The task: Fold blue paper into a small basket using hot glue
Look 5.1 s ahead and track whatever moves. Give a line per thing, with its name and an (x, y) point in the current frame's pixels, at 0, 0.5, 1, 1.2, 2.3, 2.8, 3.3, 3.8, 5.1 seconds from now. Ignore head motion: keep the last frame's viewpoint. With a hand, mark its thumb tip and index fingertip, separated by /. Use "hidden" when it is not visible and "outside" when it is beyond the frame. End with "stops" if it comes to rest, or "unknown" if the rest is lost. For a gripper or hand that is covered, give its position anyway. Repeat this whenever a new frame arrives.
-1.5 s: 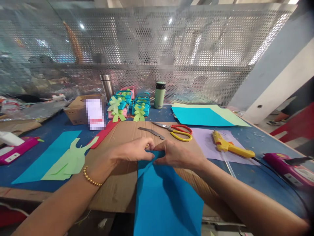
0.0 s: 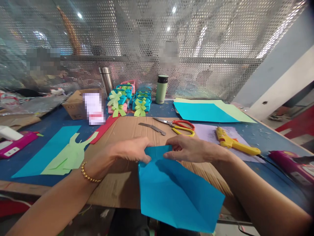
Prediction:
folded blue paper sheet: (176, 190) (178, 189) (175, 184) (177, 185) (181, 179) (181, 176) (176, 180) (162, 176) (156, 171)
left hand: (149, 162)/(149, 161) (150, 163)/(149, 162) (150, 156)/(152, 153) (152, 156)/(154, 154) (155, 152)/(156, 146) (154, 152)/(161, 147) (154, 152)/(160, 146) (154, 153)/(156, 151) (151, 154)/(157, 150)
right hand: (164, 156)/(170, 156) (173, 158)/(175, 157) (175, 154)/(171, 154) (175, 154)/(173, 154) (174, 151)/(167, 149) (172, 151)/(163, 149) (172, 152)/(164, 150) (170, 154)/(164, 152) (167, 154)/(162, 151)

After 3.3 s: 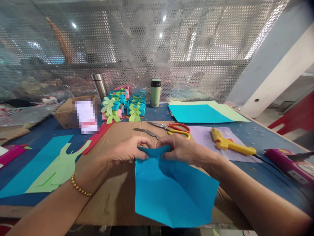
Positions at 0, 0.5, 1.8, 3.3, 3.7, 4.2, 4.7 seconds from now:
folded blue paper sheet: (172, 188) (157, 185) (150, 180) (174, 200) (170, 204) (164, 206) (161, 206)
left hand: (147, 160)/(154, 152) (148, 160)/(150, 158) (145, 162)/(151, 157) (143, 166)/(151, 162) (143, 169)/(155, 167) (154, 173)/(155, 167) (152, 167)/(157, 161)
right hand: (166, 158)/(158, 156) (164, 160)/(158, 158) (161, 161)/(156, 158) (152, 168)/(155, 167) (156, 168)/(156, 166) (160, 168)/(156, 163) (160, 167)/(157, 158)

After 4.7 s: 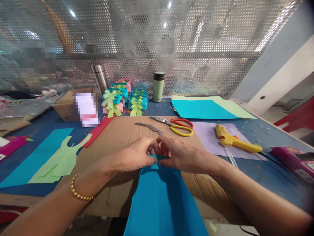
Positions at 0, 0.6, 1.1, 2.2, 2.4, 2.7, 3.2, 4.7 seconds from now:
folded blue paper sheet: (163, 200) (162, 200) (168, 201) (153, 187) (155, 188) (156, 190) (132, 179) (149, 163)
left hand: (154, 162)/(159, 156) (155, 162)/(159, 156) (158, 162)/(156, 167) (151, 154)/(147, 160) (152, 154)/(148, 161) (152, 155)/(144, 161) (147, 144)/(145, 151) (145, 132)/(157, 134)
right hand: (162, 162)/(159, 153) (161, 166)/(162, 159) (163, 168)/(170, 166) (177, 155)/(167, 159) (176, 156)/(167, 159) (174, 157)/(163, 159) (163, 137)/(161, 142) (168, 123)/(168, 138)

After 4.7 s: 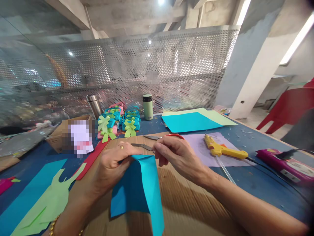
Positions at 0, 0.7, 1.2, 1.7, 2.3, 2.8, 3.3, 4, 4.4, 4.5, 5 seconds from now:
folded blue paper sheet: (141, 188) (139, 189) (140, 187) (136, 188) (139, 185) (138, 186) (136, 187) (134, 192) (133, 195) (133, 195) (133, 191)
left hand: (136, 155)/(147, 156) (140, 158)/(146, 159) (138, 158)/(144, 160) (137, 157)/(142, 159) (142, 159)/(146, 165) (141, 158)/(150, 158) (143, 159)/(151, 156) (142, 160)/(151, 159) (142, 164)/(149, 167) (142, 163)/(148, 168) (141, 162)/(150, 163)
right hand: (154, 144)/(157, 158) (150, 152)/(156, 169) (151, 154)/(151, 169) (153, 153)/(154, 161) (152, 181)/(158, 189) (146, 181)/(150, 191) (141, 183)/(146, 191) (141, 183)/(146, 192) (140, 186)/(145, 195) (139, 186)/(144, 195) (142, 182)/(147, 189)

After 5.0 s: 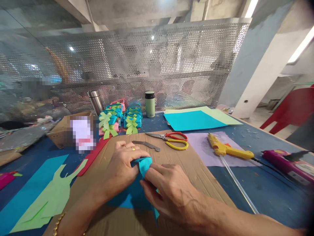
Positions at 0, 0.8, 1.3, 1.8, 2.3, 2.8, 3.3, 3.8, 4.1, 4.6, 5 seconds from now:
folded blue paper sheet: (136, 189) (134, 199) (131, 207) (126, 215) (125, 205) (132, 215) (138, 213) (163, 198) (161, 201) (147, 201) (144, 206)
left hand: (143, 160)/(153, 161) (141, 163)/(150, 172) (144, 161)/(153, 156) (144, 167)/(152, 144) (143, 160)/(144, 166) (146, 168)/(153, 159) (149, 175)/(161, 156) (151, 166)/(137, 165) (150, 164)/(142, 167) (149, 166)/(139, 169) (148, 170)/(138, 172)
right hand: (144, 181)/(149, 188) (144, 181)/(152, 190) (147, 159)/(148, 160) (145, 172)/(151, 170) (149, 172)/(151, 173) (147, 160)/(147, 164) (159, 162)/(159, 169) (171, 158)/(172, 163) (174, 164)/(171, 168) (208, 118)/(200, 122) (229, 157)/(230, 151)

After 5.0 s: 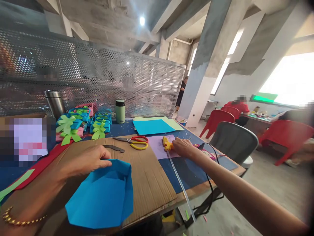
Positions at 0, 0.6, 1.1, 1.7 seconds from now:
folded blue paper sheet: (102, 195) (102, 193) (111, 198) (121, 174)
left hand: (110, 165)/(100, 167) (109, 164)/(98, 165) (109, 166)/(106, 168) (103, 145)/(106, 146)
right hand: (172, 150)/(173, 146) (174, 142)/(173, 144) (112, 166)/(116, 165) (116, 154)/(125, 155)

